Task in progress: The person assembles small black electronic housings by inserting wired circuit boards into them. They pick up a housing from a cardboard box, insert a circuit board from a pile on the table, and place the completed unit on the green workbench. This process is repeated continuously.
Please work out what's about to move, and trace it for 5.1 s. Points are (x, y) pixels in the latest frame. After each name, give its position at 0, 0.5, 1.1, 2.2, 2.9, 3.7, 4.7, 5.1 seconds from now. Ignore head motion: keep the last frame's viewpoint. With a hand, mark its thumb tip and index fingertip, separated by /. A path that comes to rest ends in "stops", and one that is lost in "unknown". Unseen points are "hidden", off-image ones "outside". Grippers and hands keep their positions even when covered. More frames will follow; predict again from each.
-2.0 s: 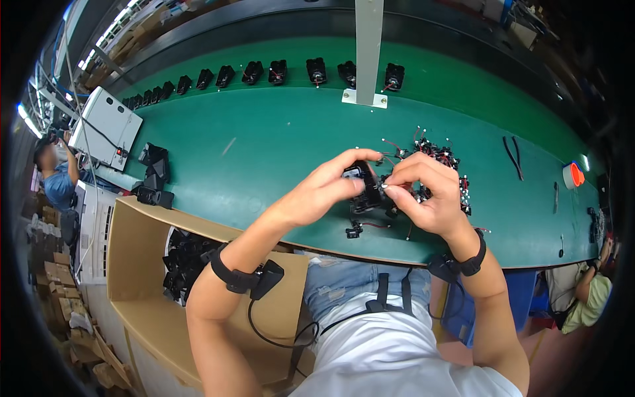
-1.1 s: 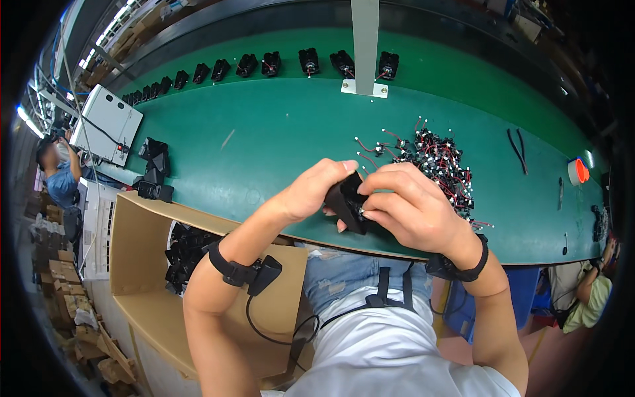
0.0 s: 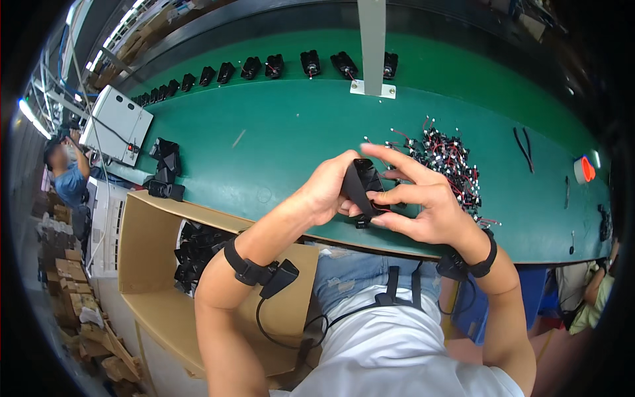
black plastic housing: (361, 187) (372, 182) (376, 186) (436, 70) stops
black plastic housing: hidden hidden hidden (210, 152) (361, 139) (374, 153) (367, 118) (366, 124)
small wired circuit board: hidden hidden hidden hidden (392, 135) (408, 143) (385, 141) (391, 148)
left hand: (356, 150)/(375, 174) (343, 142)/(356, 140) (348, 131)/(368, 142) (213, 164)/(200, 151) (356, 156)/(345, 139) (388, 186)/(381, 139) (389, 172)/(357, 107) (386, 174)/(380, 101)
right hand: (379, 220)/(373, 196) (379, 197)/(379, 197) (383, 201)/(380, 205) (451, 110)/(447, 99) (397, 145)/(391, 132) (405, 155)/(391, 133) (382, 157)/(392, 147) (392, 163)/(389, 156)

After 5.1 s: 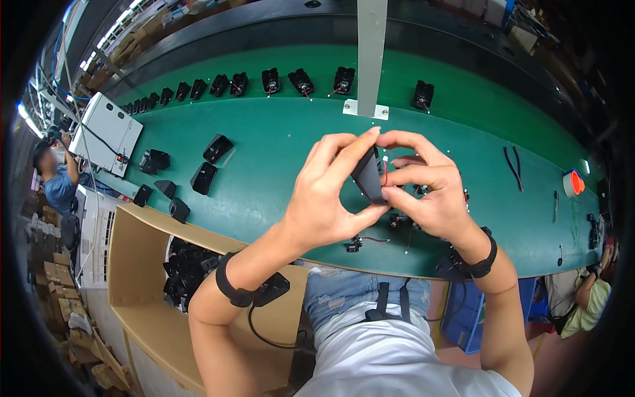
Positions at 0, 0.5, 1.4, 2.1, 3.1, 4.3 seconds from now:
black plastic housing: (369, 176) (306, 206) (450, 101) (442, 106) stops
black plastic housing: (217, 149) (217, 149) (245, 137) (331, 151) (378, 196) (371, 192)
small wired circuit board: hidden hidden hidden (402, 149) (392, 199) (397, 204)
left hand: (378, 201)/(376, 131) (382, 205)/(375, 136) (251, 140)/(238, 130) (342, 176)/(332, 129) (390, 228)/(383, 149) (383, 212)/(371, 127)
right hand: (385, 192)/(383, 185) (392, 198)/(381, 199) (453, 114)/(451, 100) (401, 150)/(404, 144) (398, 197)/(395, 189) (382, 223)/(380, 199)

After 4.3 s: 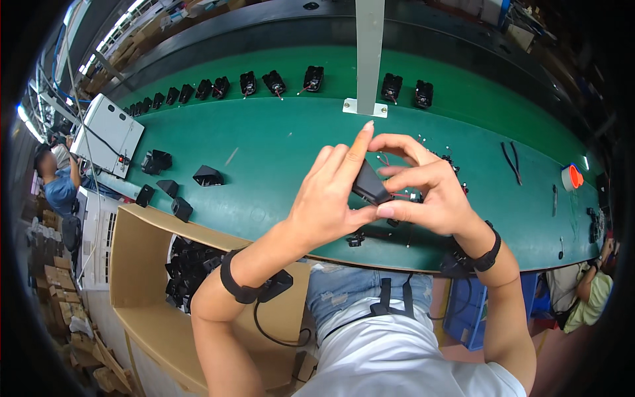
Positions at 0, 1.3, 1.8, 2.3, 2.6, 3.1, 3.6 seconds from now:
black plastic housing: (369, 185) (446, 102) (441, 98) stops
black plastic housing: (207, 176) (217, 172) (293, 183) (355, 176) (366, 195) (366, 182) (361, 179)
small wired circuit board: (355, 239) (355, 239) (358, 236) (391, 173) (391, 164) (390, 165) (375, 189)
left hand: (381, 206)/(368, 124) (226, 183)/(208, 158) (295, 202)/(291, 170) (367, 202)/(361, 148) (376, 218)/(386, 170) (377, 206)/(364, 151) (380, 210)/(359, 147)
right hand: (381, 215)/(378, 192) (437, 110)/(435, 99) (369, 238)/(361, 226) (387, 177)/(383, 170) (391, 176)/(389, 151) (392, 168)/(391, 161) (383, 194)/(388, 185)

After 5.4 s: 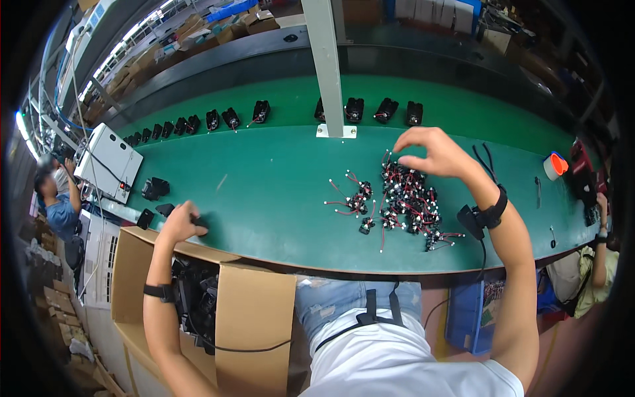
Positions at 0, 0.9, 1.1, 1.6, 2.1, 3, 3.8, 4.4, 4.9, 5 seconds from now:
black plastic housing: (198, 223) (325, 198) (328, 201) (327, 202) (325, 180) (326, 178) (334, 184) (339, 195) (341, 192) (340, 183)
small wired circuit board: hidden (346, 159) (339, 173) (337, 168) (335, 163) (339, 165) (344, 173) (338, 183) hidden hidden
left hand: (205, 232)/(195, 211) (324, 219)/(325, 173) (324, 221)/(326, 173) (325, 220)/(326, 177) (331, 206)/(320, 157) (332, 208)/(317, 149) (335, 204)/(325, 161) (348, 224)/(330, 166) (353, 218)/(337, 158) (350, 206)/(331, 146)
right hand: (404, 161)/(401, 150) (353, 168)/(348, 163) (344, 178)/(338, 171) (340, 182)/(332, 172) (340, 163)/(335, 158) (352, 172)/(348, 162) (355, 178)/(359, 172) (351, 187)/(351, 182) (352, 181)/(351, 175) (359, 168)/(352, 158)

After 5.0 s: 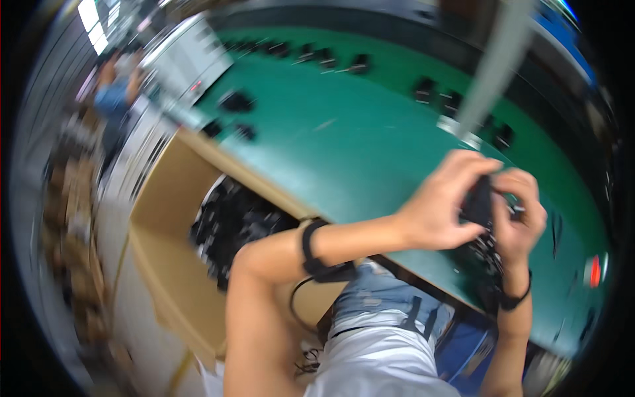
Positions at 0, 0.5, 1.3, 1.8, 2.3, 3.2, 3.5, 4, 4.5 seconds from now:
black plastic housing: (478, 201) (482, 213) (486, 229) (533, 137) (502, 133) stops
black plastic housing: (211, 129) (211, 129) (211, 129) (211, 129) (211, 129) (211, 129) (246, 132) (334, 144) (344, 152)
bunch of black plastic housings: (236, 101) (236, 101) (236, 101) (236, 101) (244, 106) (350, 127) (375, 139) stops
left hand: (474, 227)/(492, 163) (491, 202)/(499, 184) (446, 211)/(483, 190) (329, 112)/(332, 75) (256, 135)/(231, 93) (342, 168)/(364, 120) (285, 109)/(274, 79) (324, 155)/(333, 115) (253, 242)/(229, 219)
right hand: (496, 195)/(499, 184) (529, 189)/(508, 168) (483, 242)/(481, 217) (514, 151)/(522, 136) (528, 166)/(533, 153) (546, 211)/(553, 190) (536, 231)/(545, 204) (517, 247)/(526, 217) (563, 238)/(562, 227)

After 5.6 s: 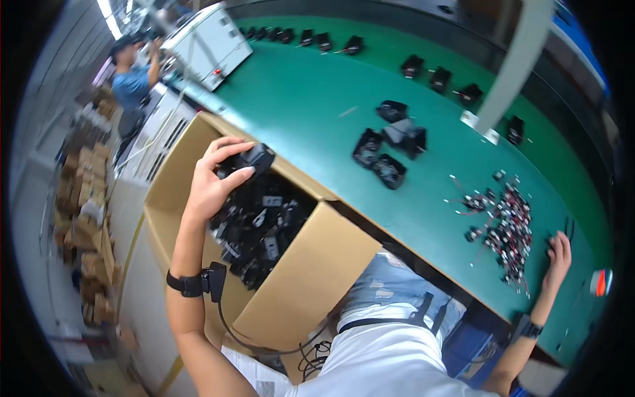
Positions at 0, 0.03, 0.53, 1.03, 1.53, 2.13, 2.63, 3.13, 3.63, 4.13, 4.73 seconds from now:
pair of black plastic housings: (255, 159) (273, 152) (349, 139) stops
black plastic housing: (230, 167) (246, 156) (325, 103) (457, 213) (447, 178) (471, 194) (474, 186) (477, 186) (479, 188) (520, 133) (519, 132)
small wired circuit board: hidden hidden hidden hidden hidden (495, 199) (497, 189) (482, 205) hidden hidden hidden
left hand: (255, 178)/(255, 155) (268, 167)/(270, 140) (352, 105)/(340, 88) (485, 193)/(472, 209) (448, 200)/(447, 168) (466, 222)/(479, 186) (474, 213)/(480, 167) (476, 202)/(484, 191) (485, 177)/(491, 177) (435, 142)/(430, 108) (440, 151)/(444, 142)
right hand: (559, 242)/(559, 234) (558, 240)/(558, 233) (521, 202)/(524, 192) (501, 178)/(501, 170) (478, 191)/(478, 188) (499, 203)/(507, 198) (500, 194)/(509, 191) (486, 209)/(498, 203) (486, 231)/(487, 210) (513, 158)/(519, 143) (521, 147)/(522, 136)

